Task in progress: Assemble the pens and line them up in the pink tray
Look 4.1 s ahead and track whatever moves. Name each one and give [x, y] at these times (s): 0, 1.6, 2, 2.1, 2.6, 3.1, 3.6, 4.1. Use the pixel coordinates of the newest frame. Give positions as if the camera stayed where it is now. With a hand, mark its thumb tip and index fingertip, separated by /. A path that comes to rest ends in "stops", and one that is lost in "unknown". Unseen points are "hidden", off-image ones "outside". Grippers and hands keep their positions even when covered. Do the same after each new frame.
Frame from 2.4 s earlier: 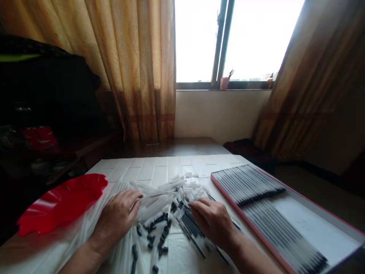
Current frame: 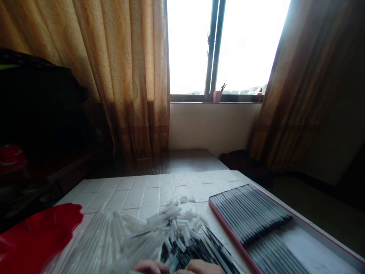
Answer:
black ink refill: hidden hidden hidden hidden [206, 248] [202, 261] outside hidden

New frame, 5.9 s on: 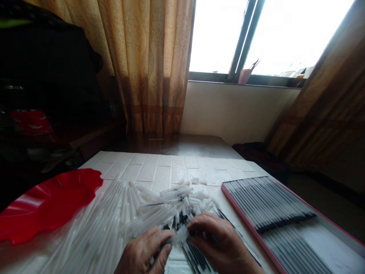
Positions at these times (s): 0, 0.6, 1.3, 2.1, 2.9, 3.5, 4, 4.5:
translucent pen barrel: [167, 243] [168, 246] [169, 245] [168, 245] [168, 244] [169, 244] [171, 230] [144, 232]
small clear pen tip: [189, 231] [190, 236] [191, 232] [190, 235] [189, 234] [191, 234] [197, 224] [151, 199]
left hand: [169, 249]/[175, 237] [169, 250]/[180, 239] [170, 249]/[178, 238] [170, 250]/[178, 240] [169, 248]/[176, 238] [170, 250]/[175, 235] [164, 235]/[164, 230] [149, 214]/[155, 219]
right hand: [192, 235]/[188, 236] [192, 242]/[190, 241] [196, 235]/[189, 230] [195, 238]/[187, 233] [194, 236]/[189, 237] [190, 225]/[208, 246] [196, 215]/[204, 237] [186, 222]/[177, 222]

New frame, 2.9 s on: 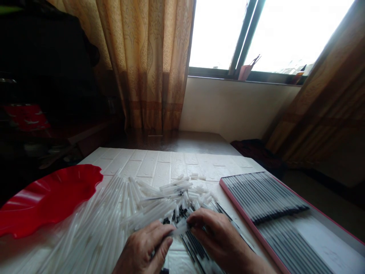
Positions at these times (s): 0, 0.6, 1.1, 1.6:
translucent pen barrel: [169, 235] [170, 235] [171, 222] [145, 224]
small clear pen tip: [189, 226] [191, 226] [197, 216] [152, 194]
left hand: [170, 240]/[176, 230] [171, 241]/[175, 227] [165, 227]/[164, 223] [150, 207]/[156, 212]
right hand: [194, 228]/[189, 229] [189, 218]/[207, 237] [196, 208]/[203, 228] [186, 215]/[177, 215]

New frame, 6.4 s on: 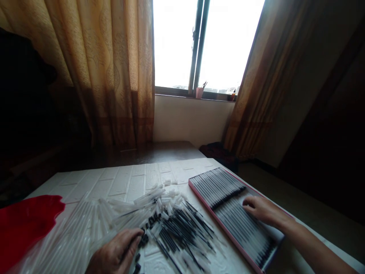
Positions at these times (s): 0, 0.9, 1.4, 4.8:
translucent pen barrel: hidden hidden [115, 243] [126, 232]
left hand: [141, 244]/[144, 235] [120, 226]/[127, 219] [126, 230]/[128, 229] [130, 236]/[137, 223]
right hand: [245, 205]/[241, 209] [168, 236]/[169, 244] [165, 230]/[164, 237] unknown

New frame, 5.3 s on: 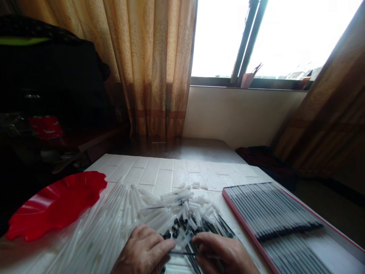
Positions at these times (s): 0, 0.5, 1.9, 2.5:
translucent pen barrel: [163, 250] [146, 233] [136, 219] [131, 214]
left hand: [167, 252]/[175, 245] [152, 233]/[157, 224] [141, 216]/[147, 211] [133, 212]/[140, 204]

